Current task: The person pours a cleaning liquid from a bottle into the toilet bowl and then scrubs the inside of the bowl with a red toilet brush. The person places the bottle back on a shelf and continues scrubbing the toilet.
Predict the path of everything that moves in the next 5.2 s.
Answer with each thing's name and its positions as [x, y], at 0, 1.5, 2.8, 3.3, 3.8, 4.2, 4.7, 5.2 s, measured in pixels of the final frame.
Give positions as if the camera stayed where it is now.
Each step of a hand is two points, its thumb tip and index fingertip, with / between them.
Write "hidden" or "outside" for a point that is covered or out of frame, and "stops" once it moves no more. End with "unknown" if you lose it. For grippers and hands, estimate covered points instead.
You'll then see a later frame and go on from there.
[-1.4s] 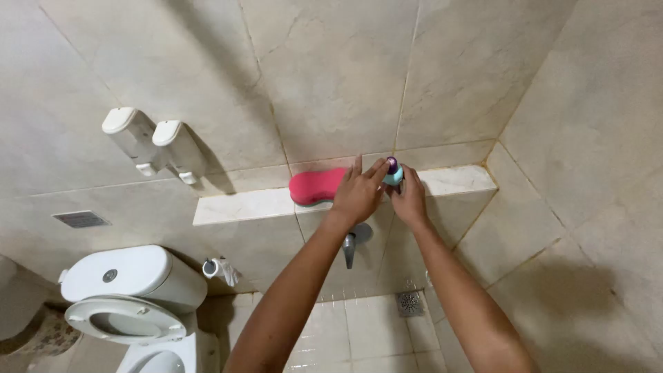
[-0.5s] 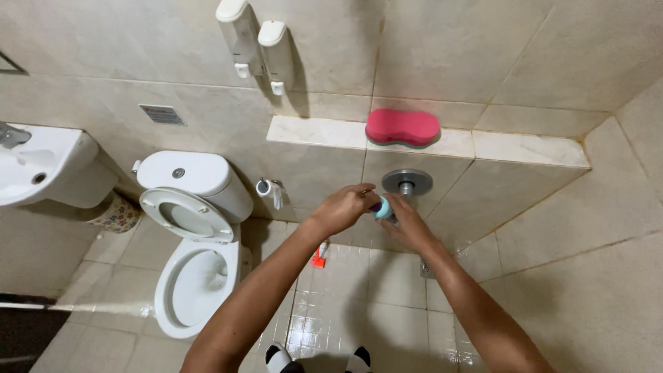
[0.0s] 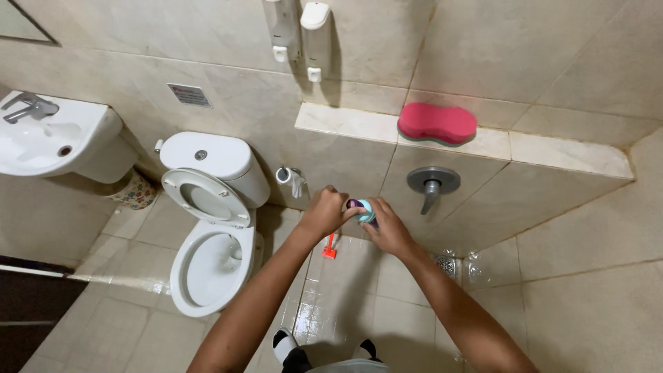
light blue cleaner bottle: [366, 212] [314, 210] [233, 183] [237, 163] [233, 146] [233, 149] [216, 158] [181, 172]
purple bottle cap: [353, 205] [305, 204] [208, 173] [215, 162] [218, 148] [208, 147] [202, 147] [202, 147]
left hand: [361, 212]/[345, 204] [297, 219]/[299, 192] [211, 178]/[202, 169] [218, 169]/[211, 159] [221, 151]/[217, 144] [216, 149]/[206, 141] [208, 151]/[197, 143] [182, 171]/[174, 169]
right hand: [361, 225]/[364, 200] [311, 222]/[310, 199] [231, 196]/[229, 175] [233, 172]/[236, 157] [229, 154]/[231, 142] [228, 156]/[232, 144] [217, 167]/[214, 149] [191, 184]/[180, 165]

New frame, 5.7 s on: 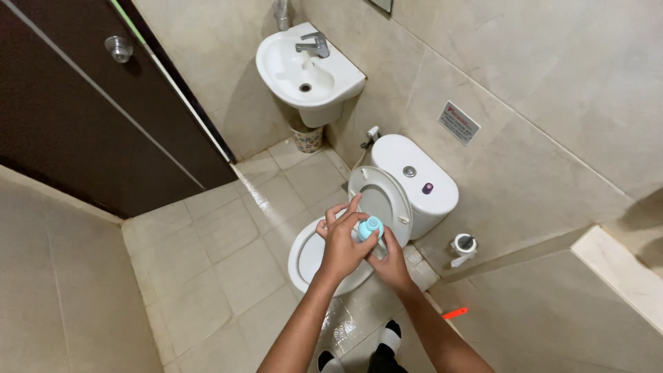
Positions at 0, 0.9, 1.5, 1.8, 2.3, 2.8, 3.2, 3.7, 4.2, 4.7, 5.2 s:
light blue cleaner bottle: [371, 231] [340, 261] [344, 267] [356, 268] [363, 250] [360, 247] [342, 263] [326, 292] [333, 299] [334, 291] [341, 273]
left hand: [377, 237]/[369, 224] [329, 281]/[326, 252] [330, 268]/[338, 246] [343, 276]/[352, 253] [355, 251]/[357, 236] [353, 247]/[354, 234] [338, 263]/[340, 254] [321, 290]/[326, 279] [329, 310]/[336, 286] [329, 290]/[335, 277] [339, 272]/[344, 258]
right hand: [362, 251]/[370, 225] [345, 274]/[347, 249] [348, 283]/[346, 256] [356, 281]/[359, 258] [360, 259]/[363, 240] [351, 255]/[358, 234] [337, 270]/[343, 251] [320, 300]/[327, 280] [331, 310]/[339, 292] [329, 301]/[338, 282] [344, 276]/[346, 267]

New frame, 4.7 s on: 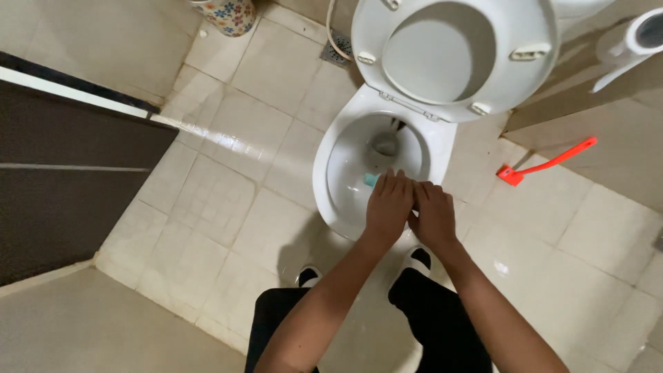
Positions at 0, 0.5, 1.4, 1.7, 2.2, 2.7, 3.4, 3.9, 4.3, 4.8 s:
light blue cleaner bottle: [410, 197] [399, 166] [405, 156] [408, 153] [398, 150] [380, 180] [402, 206] [418, 190] [420, 172] [391, 163]
left hand: [404, 198]/[405, 178] [394, 165]/[394, 144] [399, 155]/[405, 140] [402, 151]/[407, 140] [390, 147]/[390, 137] [368, 184]/[369, 174] [407, 217]/[397, 208] [424, 197]/[423, 186] [424, 172]/[428, 158] [389, 163]/[385, 156]
right hand: [409, 211]/[410, 183] [406, 167]/[403, 155] [412, 164]/[412, 153] [416, 161]/[416, 150] [403, 158]/[402, 142] [384, 184]/[379, 171] [411, 206]/[404, 200] [425, 194]/[431, 193] [431, 173]/[435, 175] [399, 168]/[394, 154]

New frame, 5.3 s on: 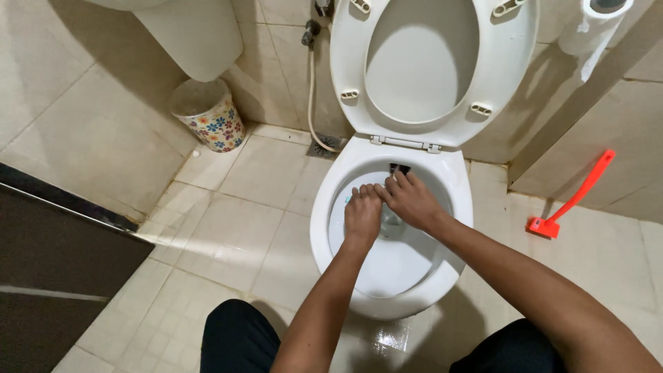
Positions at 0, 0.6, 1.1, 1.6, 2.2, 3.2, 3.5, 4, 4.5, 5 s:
light blue cleaner bottle: [382, 198] [419, 194] [440, 217] [430, 249] [396, 250] [412, 199] [407, 192] [379, 212] [412, 251] [434, 247]
left hand: [369, 205]/[369, 194] [415, 194]/[415, 180] [448, 218]/[442, 203] [437, 252]/[421, 247] [385, 260]/[380, 244] [403, 199]/[405, 184] [399, 192]/[400, 178] [371, 216]/[366, 203] [416, 266]/[402, 257] [441, 261]/[426, 256]
right hand: [392, 197]/[379, 182] [434, 197]/[429, 181] [451, 214]/[453, 206] [442, 241]/[435, 239] [403, 258]/[391, 239] [418, 204]/[415, 185] [410, 200]/[409, 182] [382, 220]/[373, 198] [423, 260]/[404, 247] [446, 257]/[433, 244]

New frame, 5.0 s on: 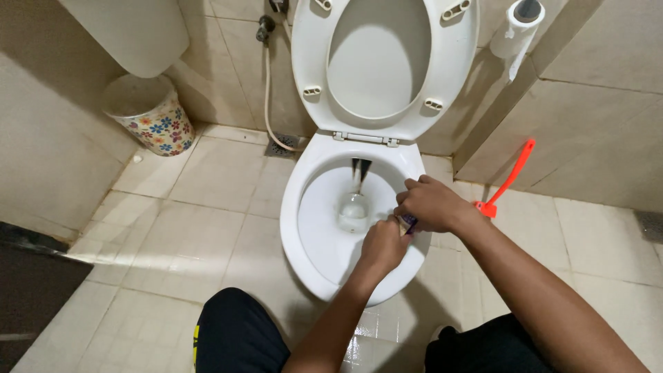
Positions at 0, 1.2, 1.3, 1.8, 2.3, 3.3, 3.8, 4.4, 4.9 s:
light blue cleaner bottle: [404, 223] [351, 182] [359, 180] [384, 181] [362, 186] [409, 228] [404, 194] [354, 182] [338, 192]
left hand: [411, 236]/[397, 233] [342, 182]/[344, 174] [351, 180]/[354, 171] [377, 179]/[381, 175] [354, 186]/[355, 181] [411, 240]/[399, 232] [411, 193]/[406, 182] [351, 186]/[351, 177] [334, 195]/[331, 186]
right hand: [416, 230]/[404, 219] [358, 188]/[354, 171] [368, 185]/[364, 171] [391, 185]/[391, 174] [367, 189]/[366, 181] [419, 232]/[408, 224] [412, 192]/[410, 182] [362, 185]/[359, 178] [346, 195]/[341, 185]

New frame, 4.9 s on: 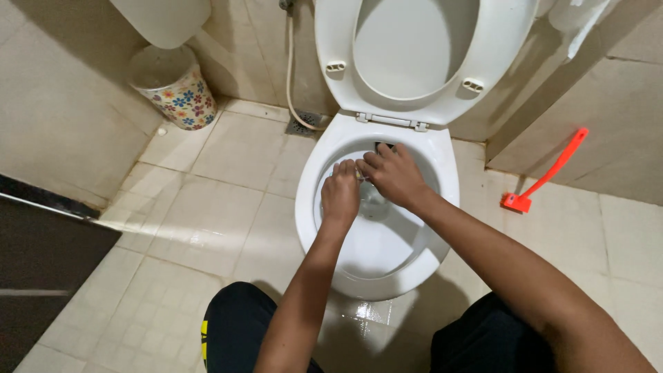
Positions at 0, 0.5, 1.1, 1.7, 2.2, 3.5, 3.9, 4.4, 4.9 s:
light blue cleaner bottle: [359, 174] [412, 170] [430, 216] [384, 230] [382, 184] [389, 220] [415, 233] [379, 217] [372, 200]
left hand: [355, 177]/[352, 168] [410, 174]/[407, 162] [432, 228]/[423, 216] [383, 242]/[371, 233] [369, 189]/[371, 181] [393, 235]/[378, 223] [420, 247]/[403, 234] [376, 229]/[369, 215] [366, 210]/[359, 199]
right hand: [368, 177]/[364, 167] [425, 171]/[421, 165] [440, 225]/[437, 213] [398, 245]/[381, 224] [389, 195]/[384, 174] [405, 232]/[387, 212] [430, 242]/[415, 228] [390, 230]/[379, 206] [379, 212]/[374, 191]

